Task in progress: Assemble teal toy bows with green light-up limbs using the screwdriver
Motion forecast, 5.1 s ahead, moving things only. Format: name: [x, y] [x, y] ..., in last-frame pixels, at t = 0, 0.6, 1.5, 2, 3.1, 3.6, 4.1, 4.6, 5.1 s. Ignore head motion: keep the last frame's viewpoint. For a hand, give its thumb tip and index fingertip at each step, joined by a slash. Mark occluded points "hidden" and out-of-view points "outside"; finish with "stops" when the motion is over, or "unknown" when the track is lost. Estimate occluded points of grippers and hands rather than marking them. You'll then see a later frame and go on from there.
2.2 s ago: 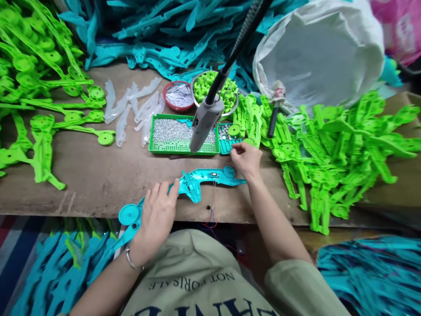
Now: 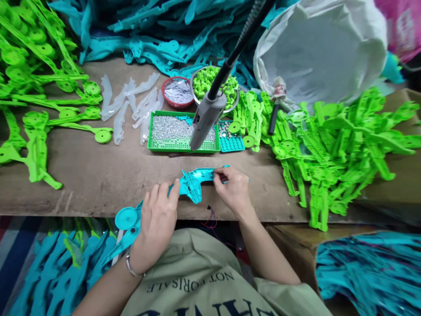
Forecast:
thin red and blue LED wires: [211, 215] [211, 215] [211, 215] [211, 215] [211, 215] [211, 215] [211, 215] [210, 209] [214, 202]
left hand: [170, 195]/[178, 181] [171, 190]/[177, 177] [172, 189]/[177, 175] [171, 193]/[179, 179] [171, 196]/[178, 181] [174, 191]/[181, 177] [174, 182]/[180, 171] [209, 217]/[206, 218] [214, 202]/[211, 208]
right hand: [216, 174]/[210, 173] [230, 168]/[221, 168] [227, 170]/[220, 173] [218, 173]/[215, 173] [216, 173]/[213, 173] [217, 176]/[211, 174] [230, 189]/[222, 185] [213, 209]/[214, 202] [218, 204]/[220, 196]

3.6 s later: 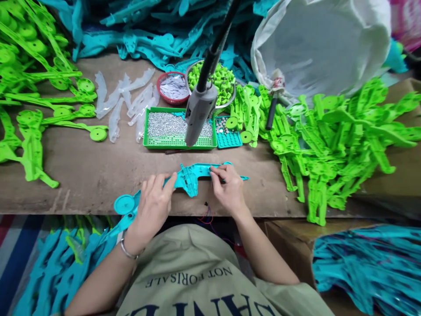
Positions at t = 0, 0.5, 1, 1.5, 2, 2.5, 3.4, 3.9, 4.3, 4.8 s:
thin red and blue LED wires: [208, 212] [208, 212] [206, 205] [209, 198] [214, 189] [211, 201] [208, 196] [208, 195] [205, 210] [207, 215]
left hand: [170, 187]/[176, 174] [170, 179]/[176, 168] [206, 213]/[203, 214] [209, 198]/[207, 204] [214, 197]/[214, 197] [198, 242]/[205, 236] [195, 210]/[199, 212] [199, 207]/[200, 209] [194, 206]/[199, 209] [201, 219]/[195, 224]
right hand: [213, 172]/[207, 170] [226, 185]/[218, 181] [210, 205]/[210, 198] [214, 200]/[215, 192] [220, 193]/[216, 188] [226, 184]/[225, 179] [232, 180]/[232, 173] [232, 178]/[233, 171] [210, 214]/[217, 214] [202, 230]/[200, 225]

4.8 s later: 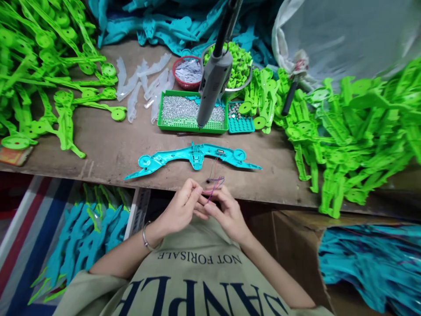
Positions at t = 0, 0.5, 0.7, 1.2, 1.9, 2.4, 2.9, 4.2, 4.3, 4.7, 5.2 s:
thin red and blue LED wires: [212, 186] [207, 189] [207, 189] [212, 184] [207, 200] [216, 192] [209, 186] [226, 186] [227, 187] [205, 180] [205, 169]
left hand: [207, 188]/[201, 196] [171, 179]/[169, 187] [167, 177]/[165, 184] [172, 184]/[170, 190] [230, 245]/[247, 246] [218, 230]/[237, 227] [167, 183]/[173, 186] [150, 189]/[145, 189] [159, 191]/[156, 191] [197, 182]/[200, 180] [194, 169]/[194, 170]
right hand: [207, 200]/[206, 197] [234, 199]/[232, 207] [239, 200]/[235, 205] [277, 182]/[272, 177] [223, 202]/[202, 197] [214, 212]/[207, 185] [233, 191]/[227, 179] [275, 164]/[275, 162] [272, 164]/[271, 162] [197, 197]/[191, 172] [216, 171]/[207, 171]

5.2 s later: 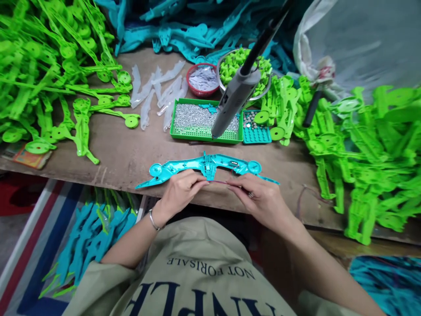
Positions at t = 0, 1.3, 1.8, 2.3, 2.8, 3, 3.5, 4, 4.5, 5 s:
teal toy bow body: [208, 166] [205, 170] [208, 175] stops
thin red and blue LED wires: [219, 183] [216, 168] [218, 174] [214, 174] [208, 176] [208, 176] [209, 176] [209, 176] [210, 179] [210, 180]
left hand: [208, 182]/[208, 183] [193, 172]/[199, 158] [195, 178]/[201, 166] [199, 179]/[203, 175] [195, 177]/[196, 175] [193, 175]/[192, 178] [190, 174]/[191, 175] [185, 177]/[185, 178] stops
right hand: [232, 186]/[222, 184] [226, 169]/[225, 172] [225, 172]/[224, 176] [220, 175]/[219, 178] [212, 176]/[209, 178] [212, 176]/[210, 179] [212, 182]/[211, 178] [219, 173]/[215, 168] [212, 177]/[214, 171] [213, 178]/[215, 171]

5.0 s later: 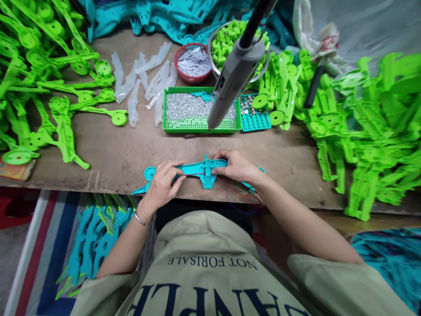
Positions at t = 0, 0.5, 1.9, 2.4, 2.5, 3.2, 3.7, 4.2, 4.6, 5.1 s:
teal toy bow body: [207, 172] [207, 172] [203, 170] [211, 170] [213, 170] [213, 169] [216, 170] [233, 169] [227, 172] [229, 164]
thin red and blue LED wires: [209, 175] [210, 175] [212, 170] [213, 167] [215, 166] [214, 165] [217, 165] [229, 166] [236, 166] [252, 158]
left hand: [183, 176]/[184, 177] [182, 176]/[184, 178] [154, 167]/[153, 167] [126, 169]/[123, 171] [129, 167]/[123, 171] [131, 167]/[123, 173] [134, 166]/[127, 172] [155, 178]/[153, 179] [172, 183]/[179, 185] [84, 135]/[76, 134]
right hand: [213, 172]/[213, 165] [212, 172]/[215, 166] [235, 177]/[226, 173] [236, 168]/[233, 165] [238, 167]/[235, 164] [232, 169]/[218, 157] [233, 165]/[233, 157] [248, 159]/[250, 153] [183, 185]/[159, 178] [203, 159]/[199, 159]

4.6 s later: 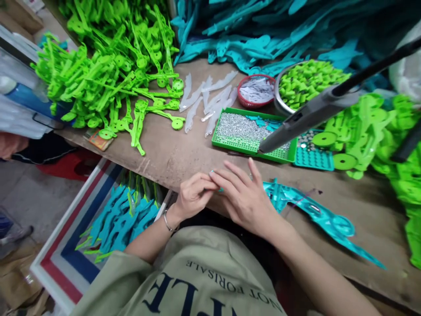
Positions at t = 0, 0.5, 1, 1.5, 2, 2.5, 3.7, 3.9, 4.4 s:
teal toy bow body: [276, 195] [274, 190] [275, 191] [278, 193] [284, 197] stops
thin red and blue LED wires: [289, 192] [306, 192] [307, 193] [307, 196] [314, 197] stops
green bow limb with round end: [138, 122] [138, 122] [138, 121] [177, 142] [205, 187] [205, 175] [208, 169] stops
left hand: [213, 187]/[219, 191] [150, 127]/[145, 125] [150, 119]/[140, 119] [192, 146]/[185, 143] [205, 191]/[213, 185] [204, 181]/[214, 179] [210, 178]/[230, 176] stops
right hand: [223, 193]/[207, 178] [245, 175]/[239, 174] [244, 177]/[239, 177] [244, 178]/[239, 178] [250, 186]/[245, 185] stops

